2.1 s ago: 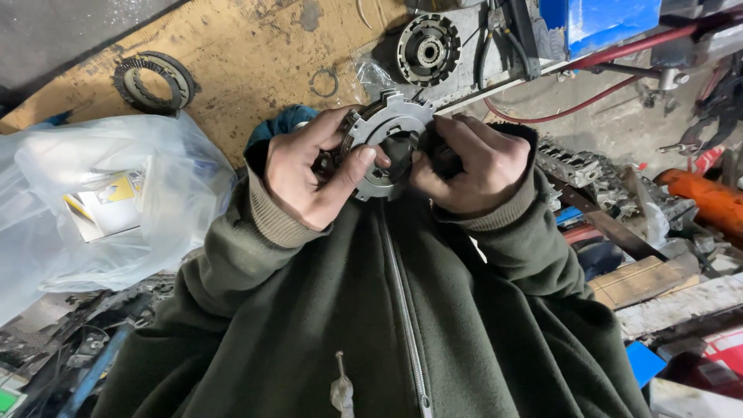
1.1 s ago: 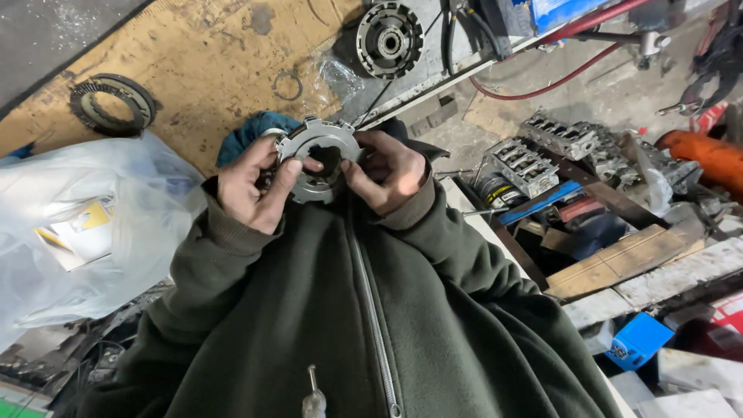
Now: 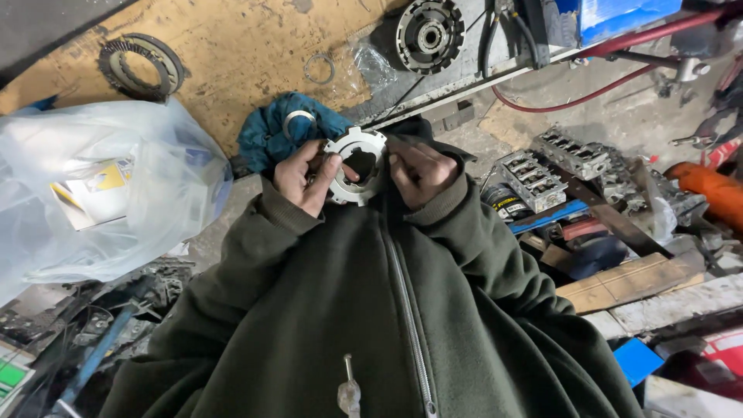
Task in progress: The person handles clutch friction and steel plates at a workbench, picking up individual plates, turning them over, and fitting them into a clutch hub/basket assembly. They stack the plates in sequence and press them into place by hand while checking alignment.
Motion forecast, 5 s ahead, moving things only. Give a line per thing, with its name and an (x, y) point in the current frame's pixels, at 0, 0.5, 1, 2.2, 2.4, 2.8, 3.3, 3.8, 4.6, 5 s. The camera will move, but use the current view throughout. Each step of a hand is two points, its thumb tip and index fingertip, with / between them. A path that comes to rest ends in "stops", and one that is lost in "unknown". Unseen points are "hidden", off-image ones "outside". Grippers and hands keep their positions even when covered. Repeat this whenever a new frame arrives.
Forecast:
stack of toothed metal clutch plates: (356, 166) (355, 164) (357, 162) (352, 162) (352, 162) (350, 158) (361, 156) (366, 152) (378, 238) (377, 239)
left hand: (337, 160)/(343, 155) (334, 158)/(340, 152) (334, 158)/(339, 141) (330, 156)/(334, 150) (328, 157)/(333, 149) (326, 153)/(330, 143) (331, 155)/(335, 134) (346, 170)/(329, 130) (330, 243)/(338, 245) (328, 249)/(335, 248)
right hand: (394, 158)/(389, 138) (363, 202)/(376, 136) (357, 191)/(362, 138) (354, 190)/(350, 146) (354, 193)/(346, 147) (352, 187)/(348, 142) (386, 165)/(387, 136) (392, 162)/(397, 142) (424, 234)/(428, 236) (420, 240)/(428, 236)

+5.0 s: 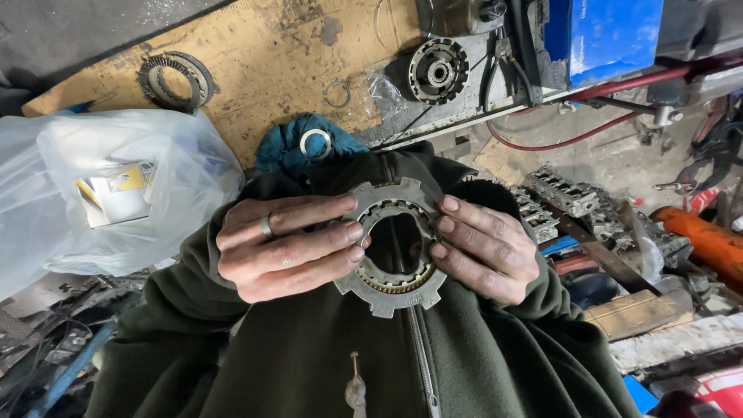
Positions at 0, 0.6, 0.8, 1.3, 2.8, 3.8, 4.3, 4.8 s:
stack of toothed metal clutch plates: (392, 244) (394, 246) (394, 246) (396, 251) (408, 301) (413, 300) (416, 278) (420, 244)
left hand: (347, 250)/(355, 248) (350, 249)/(355, 249) (352, 248)/(355, 249) (356, 249)/(359, 251) (379, 290)/(368, 305) (376, 294)/(375, 301) (374, 293)/(377, 280) (373, 256)/(378, 232)
right hand: (431, 248)/(440, 243) (433, 249)/(443, 245) (434, 249)/(444, 245) (434, 250)/(446, 243) (437, 285)/(461, 289) (446, 289)/(458, 292) (449, 276)/(464, 257) (438, 240)/(446, 210)

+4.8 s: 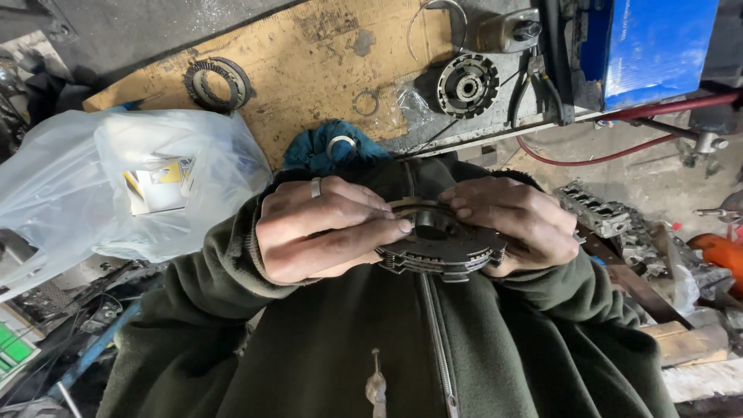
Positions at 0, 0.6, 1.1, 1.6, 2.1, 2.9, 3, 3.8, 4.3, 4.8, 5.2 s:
stack of toothed metal clutch plates: (439, 239) (413, 186) (410, 135) (449, 126) (470, 94) stops
left hand: (391, 247)/(396, 221) (387, 196)/(372, 170) (395, 140)/(377, 126) (442, 122)/(427, 107) (454, 87)/(447, 68) (459, 86)/(450, 70) (458, 87)/(450, 71) (456, 88)/(452, 70) (459, 87)/(455, 72) (461, 86)/(457, 69) (458, 90)/(450, 76)
right hand: (457, 238)/(468, 209) (436, 203)/(458, 178) (430, 152)/(435, 137) (459, 137)/(467, 130) (478, 101)/(494, 99) (479, 100)/(496, 102) (480, 100)/(496, 103) (482, 99)/(499, 102) stops

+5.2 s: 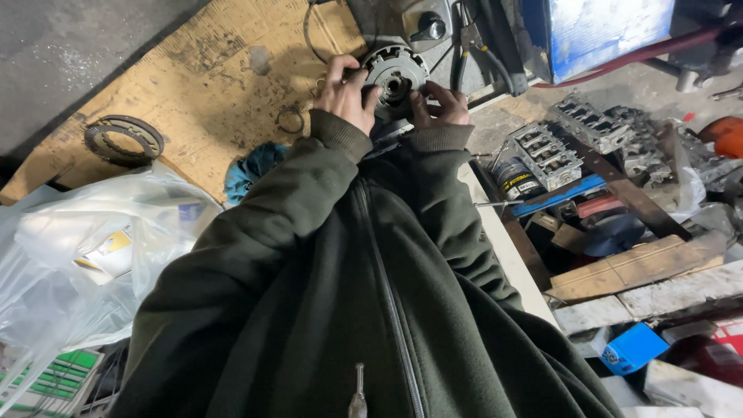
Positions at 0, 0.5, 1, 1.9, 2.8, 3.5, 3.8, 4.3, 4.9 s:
stack of toothed metal clutch plates: (395, 84) (394, 93) (389, 148) (415, 263) (427, 348) (422, 334) (415, 311) (421, 278) (423, 289)
left hand: (378, 92)/(365, 77) (376, 100)/(363, 87) (370, 155)/(357, 136) (365, 269)/(367, 269) (377, 359)/(376, 388) (377, 336)/(372, 370) (383, 322)/(373, 341) (377, 281)/(388, 298) (382, 305)/(387, 316)
right hand: (414, 94)/(425, 87) (416, 103)/(425, 93) (413, 161)/(423, 147) (442, 272)/(462, 255) (460, 342)/(485, 348) (454, 332)/(484, 330) (438, 316)/(468, 313) (430, 302)/(465, 280) (440, 298)/(469, 287)

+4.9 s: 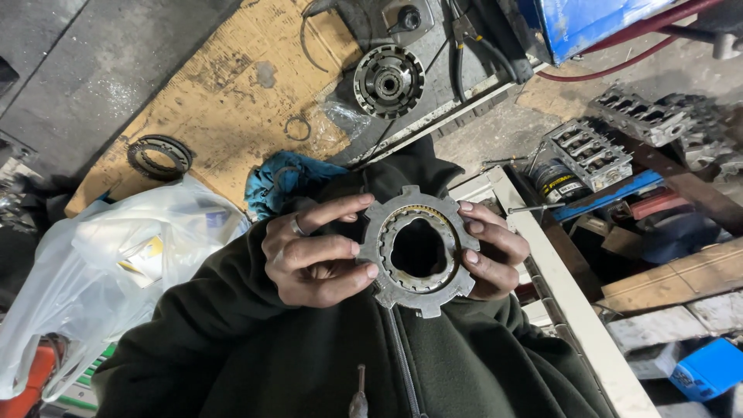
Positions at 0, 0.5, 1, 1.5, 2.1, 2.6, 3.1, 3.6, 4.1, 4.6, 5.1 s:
stack of toothed metal clutch plates: (418, 250) (416, 244) (415, 245) (411, 248) (408, 242) (399, 202) (401, 208) (407, 102) (417, 89) (409, 90) (410, 161)
left hand: (372, 263)/(374, 273) (372, 250)/(372, 262) (371, 253)/(373, 266) (365, 253)/(366, 271) (361, 245)/(365, 263) (357, 205)/(364, 203) (361, 208)/(364, 215) (400, 96)/(392, 66) (395, 65)/(398, 52) (388, 95)/(382, 66) (391, 182)/(392, 165)
right hand: (441, 263)/(471, 251) (438, 254)/(467, 247) (437, 256)/(465, 248) (440, 261)/(463, 252) (434, 251)/(459, 242) (424, 207)/(445, 197) (415, 224)/(445, 204) (422, 127)/(431, 121) (429, 112)/(429, 113) (426, 115)/(428, 114) (414, 164)/(432, 135)

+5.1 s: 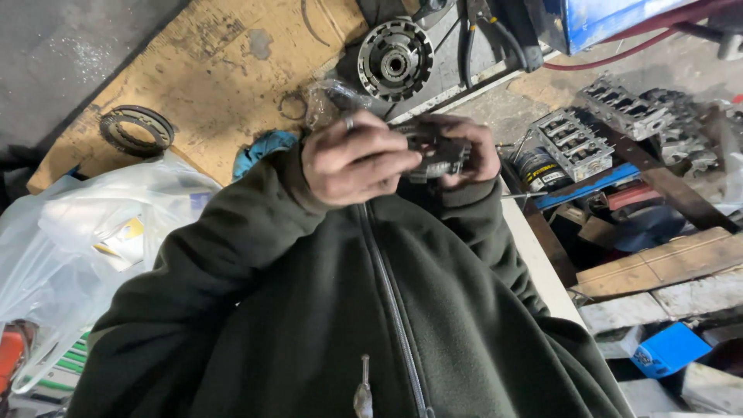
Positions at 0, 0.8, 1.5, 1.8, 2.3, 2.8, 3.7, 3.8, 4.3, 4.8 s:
stack of toothed metal clutch plates: (427, 156) (425, 316) (425, 220) (414, 131) (418, 111) (419, 100) (423, 98) (424, 98) (426, 95) (422, 105)
left hand: (407, 176)/(412, 159) outside/(334, 394) (414, 242)/(418, 206) (414, 122)/(403, 83) (413, 99)/(399, 67) (410, 94)/(398, 64) (407, 85)/(431, 71) (405, 84)/(431, 71) (416, 92)/(435, 78) (415, 90)/(430, 79)
right hand: (429, 158)/(450, 130) (460, 291)/(475, 289) (433, 229)/(455, 215) (419, 153)/(425, 142) (422, 132)/(427, 121) (425, 121)/(433, 122) (439, 130)/(433, 126) (438, 131)/(433, 128) (435, 131)/(428, 129) (443, 132)/(450, 130)

